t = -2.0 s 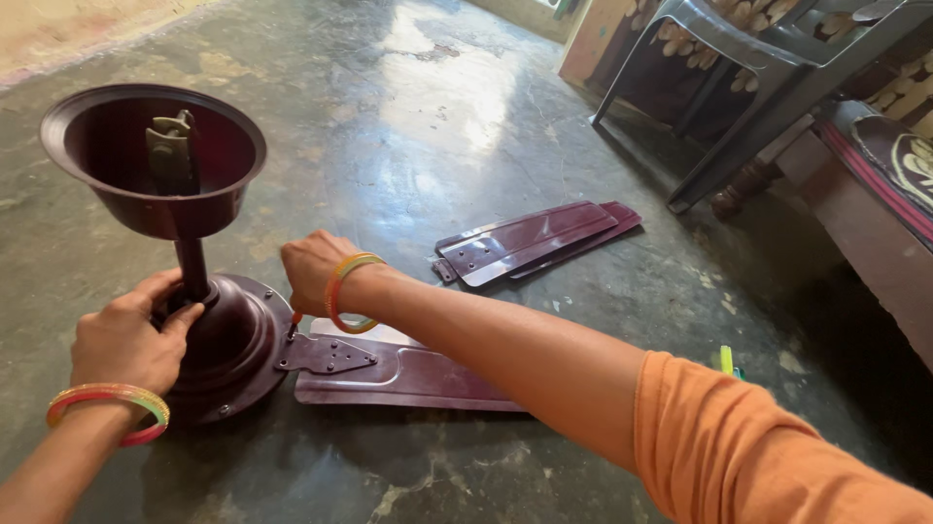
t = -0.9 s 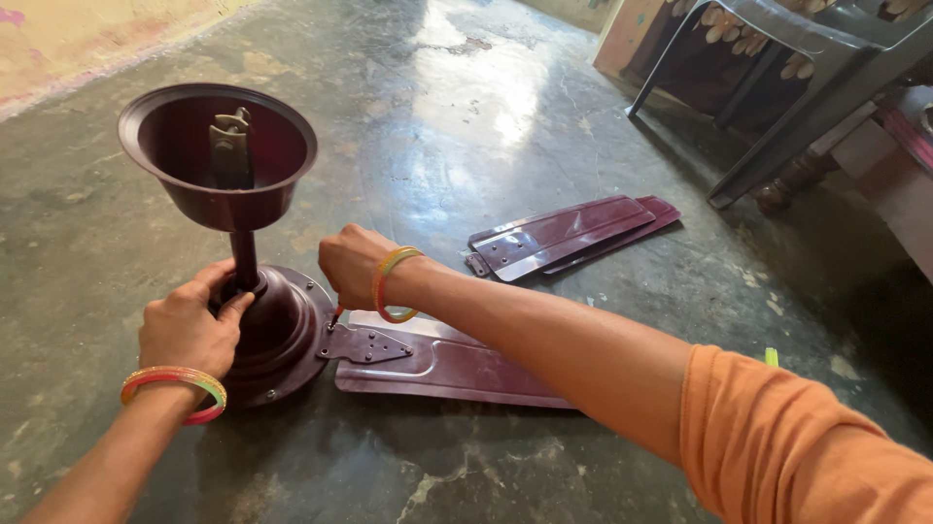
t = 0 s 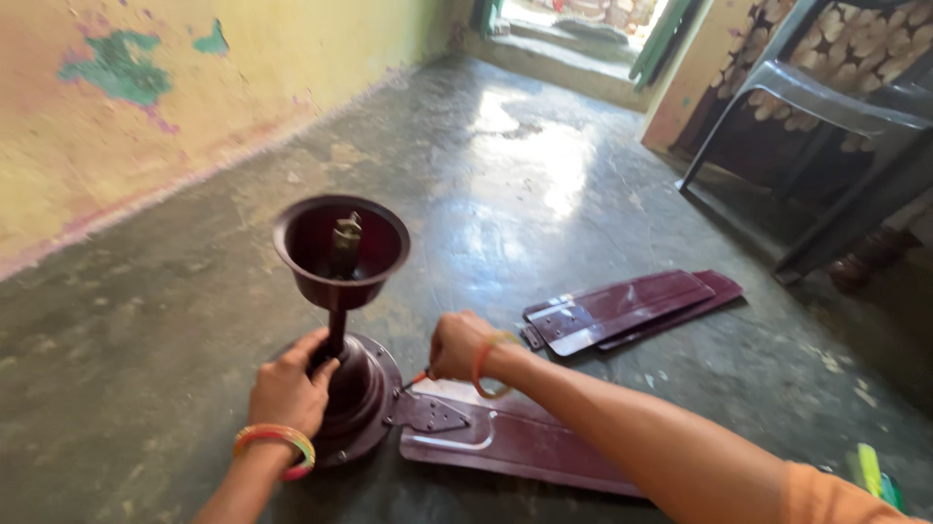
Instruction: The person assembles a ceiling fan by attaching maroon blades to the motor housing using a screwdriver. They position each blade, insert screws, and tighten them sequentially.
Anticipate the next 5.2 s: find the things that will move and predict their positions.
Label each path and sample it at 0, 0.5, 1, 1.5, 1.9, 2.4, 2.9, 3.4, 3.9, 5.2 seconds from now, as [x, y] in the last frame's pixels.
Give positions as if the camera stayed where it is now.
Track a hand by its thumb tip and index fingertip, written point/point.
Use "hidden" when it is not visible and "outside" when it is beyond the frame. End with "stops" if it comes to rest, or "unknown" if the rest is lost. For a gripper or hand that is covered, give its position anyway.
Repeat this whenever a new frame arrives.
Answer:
black and orange screwdriver: [423, 376] [427, 370] [425, 372] [413, 374] [408, 378] [408, 384] [417, 383] [463, 388] [457, 471] outside
left hand: [334, 360]/[326, 327] [337, 363]/[329, 329] [337, 363]/[330, 329] [348, 368]/[339, 336] [345, 370]/[341, 337] [344, 369]/[339, 338] [341, 373]/[330, 334] [319, 382]/[295, 358] [324, 405]/[351, 415] [528, 306]/[539, 351]
right hand: [434, 376]/[437, 368] [455, 357]/[425, 364] [447, 360]/[422, 366] [430, 364]/[429, 366] [428, 359]/[432, 357] [428, 363]/[432, 359] [446, 387]/[438, 380] [480, 398]/[472, 386] [497, 503]/[475, 476] [709, 419]/[692, 400]

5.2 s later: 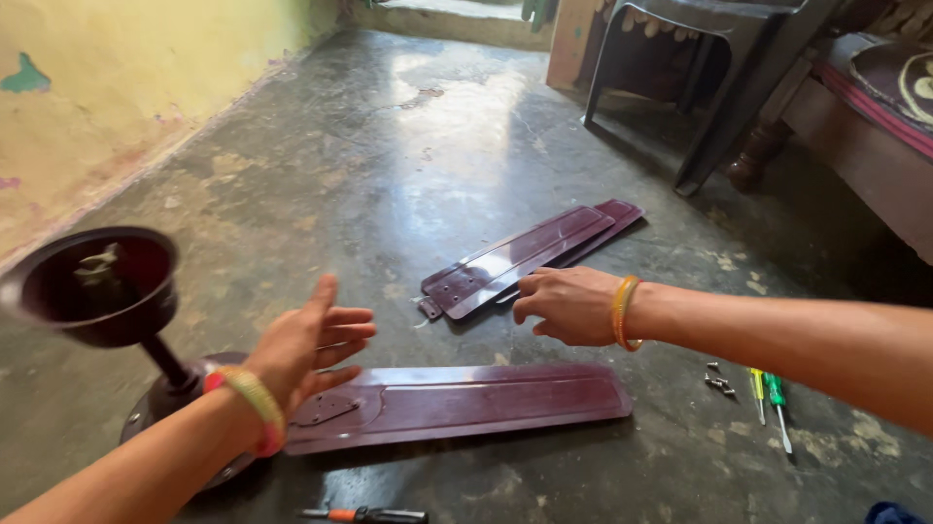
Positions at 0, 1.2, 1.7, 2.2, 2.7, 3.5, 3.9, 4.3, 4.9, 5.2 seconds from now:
small metal screw: hidden [699, 334] [681, 322] [660, 307] [532, 342] [253, 417] [220, 425] hidden hidden hidden
left hand: [327, 280]/[369, 318] [645, 276]/[669, 306] [646, 273]/[667, 305] [629, 267]/[646, 300] [520, 244]/[543, 276] [225, 437]/[250, 451] [271, 448]/[282, 440] [267, 453]/[279, 434] [209, 430]/[231, 429] [154, 421]/[207, 415]
right hand: [536, 340]/[524, 325] [701, 343]/[698, 332] [694, 331]/[692, 329] [663, 305]/[662, 309] [554, 286]/[551, 289] [259, 414]/[257, 405] [225, 417]/[224, 413] [220, 426]/[217, 421] [242, 418]/[239, 418] [243, 420]/[249, 416]

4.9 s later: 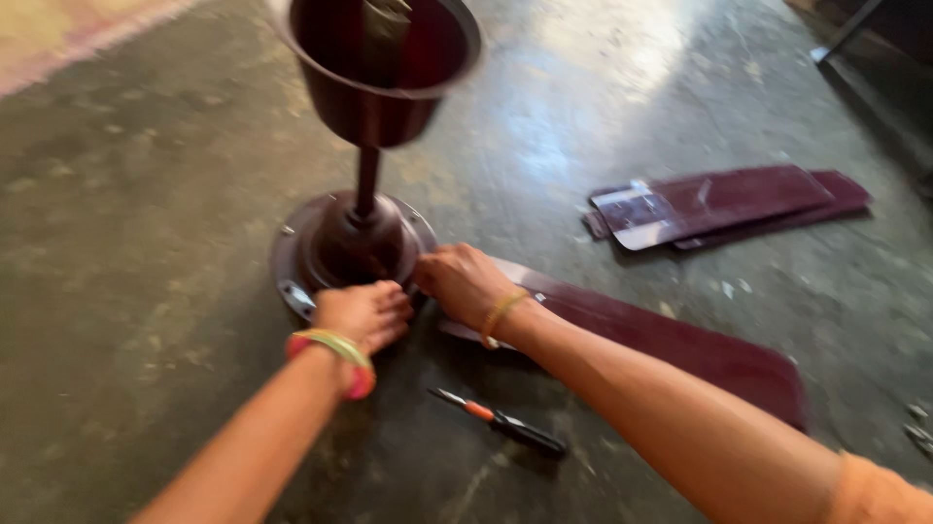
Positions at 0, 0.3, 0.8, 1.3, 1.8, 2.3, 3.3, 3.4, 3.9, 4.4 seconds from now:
black and orange screwdriver: [499, 421] [499, 421] [499, 421] [499, 421] [499, 421] [501, 378] [543, 267] [539, 267] [512, 251] [489, 242]
left hand: [390, 278]/[402, 283] [362, 252]/[395, 263] [346, 236]/[390, 257] [337, 230]/[396, 251] [331, 235]/[393, 257] [313, 219]/[370, 231] [490, 141]/[445, 171] [473, 177]/[432, 201] [379, 225]/[328, 207] [373, 268]/[301, 213]
right hand: [427, 280]/[424, 279] [421, 282]/[427, 279] [427, 284]/[427, 272] [426, 279]/[435, 276] [430, 313]/[446, 299] [469, 387]/[462, 372] [581, 275]/[542, 263] [576, 269]/[536, 262] [550, 258]/[517, 239] [513, 243]/[498, 224]

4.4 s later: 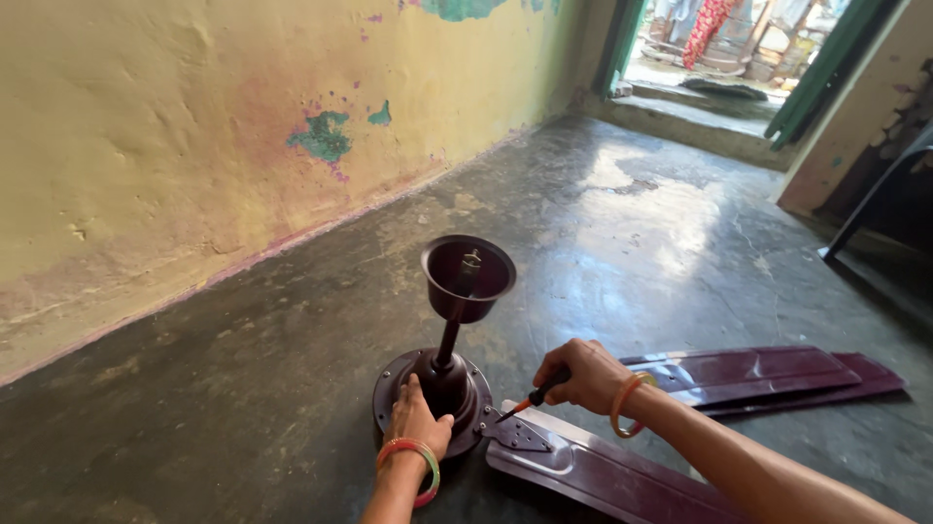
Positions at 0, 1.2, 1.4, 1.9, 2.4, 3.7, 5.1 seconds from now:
black and orange screwdriver: [535, 397] [502, 411] stops
left hand: [451, 413]/[408, 370] [447, 400]/[431, 348] [445, 403]/[430, 347] [452, 405]/[432, 351] [446, 403]/[429, 346] [452, 411]/[435, 350] [460, 340]/[458, 334]
right hand: [551, 398]/[541, 384] [512, 416]/[502, 407] [512, 415]/[502, 406] [516, 414]/[506, 406] [508, 410]/[502, 402] [494, 401]/[506, 393] [491, 397]/[508, 381]

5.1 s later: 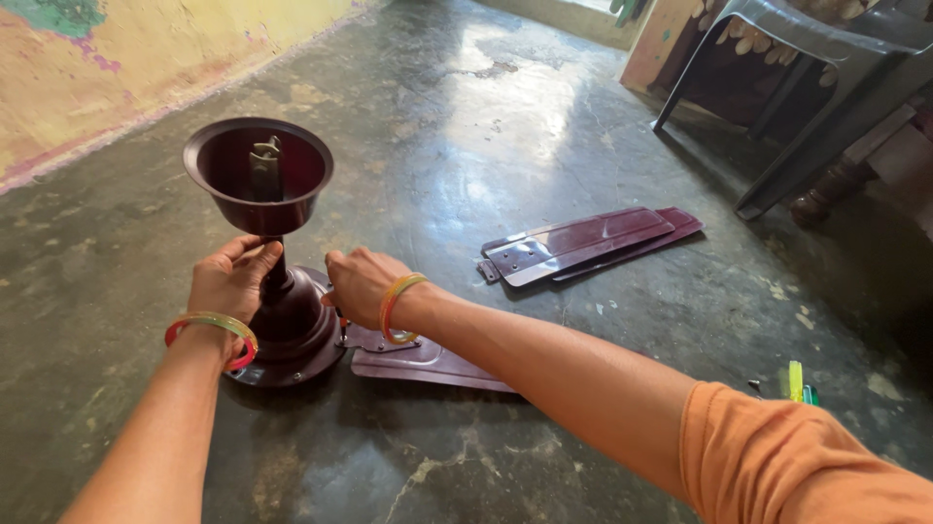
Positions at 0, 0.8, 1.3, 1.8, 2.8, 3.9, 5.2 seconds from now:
left hand: [276, 244]/[276, 239] [234, 255]/[265, 245] [220, 277]/[224, 261] [230, 285]/[246, 278] [244, 155]/[191, 97] [238, 158]/[188, 109] [241, 161]/[186, 111]
right hand: [324, 301]/[344, 280] [316, 296]/[340, 278] [327, 294]/[322, 269] [320, 295]/[341, 277] [308, 295]/[339, 278] [318, 288]/[346, 272] [340, 299]/[330, 273]

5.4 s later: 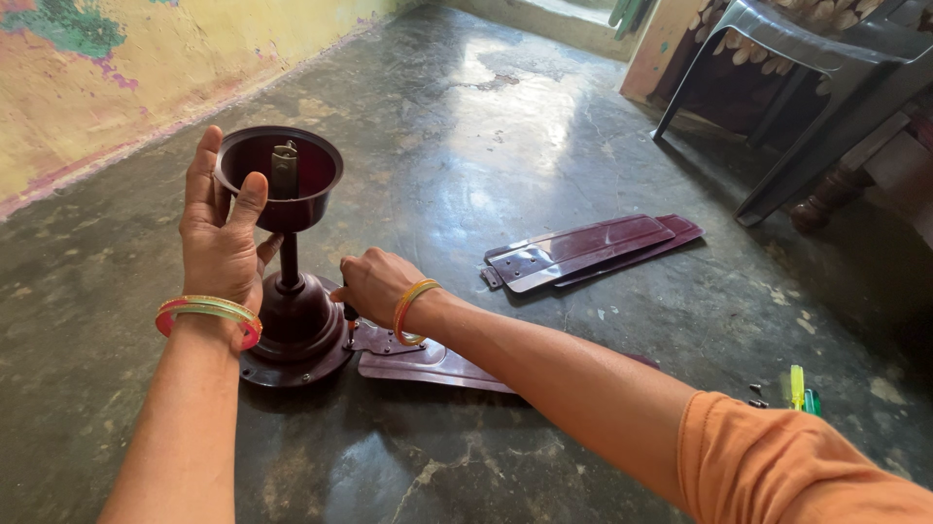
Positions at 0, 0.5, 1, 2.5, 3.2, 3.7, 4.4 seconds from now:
right hand: [331, 298]/[361, 290] [349, 298]/[337, 275] [334, 297]/[366, 294] [352, 295]/[350, 299] [344, 294]/[355, 280] [363, 282]/[338, 270] [342, 293]/[349, 277]

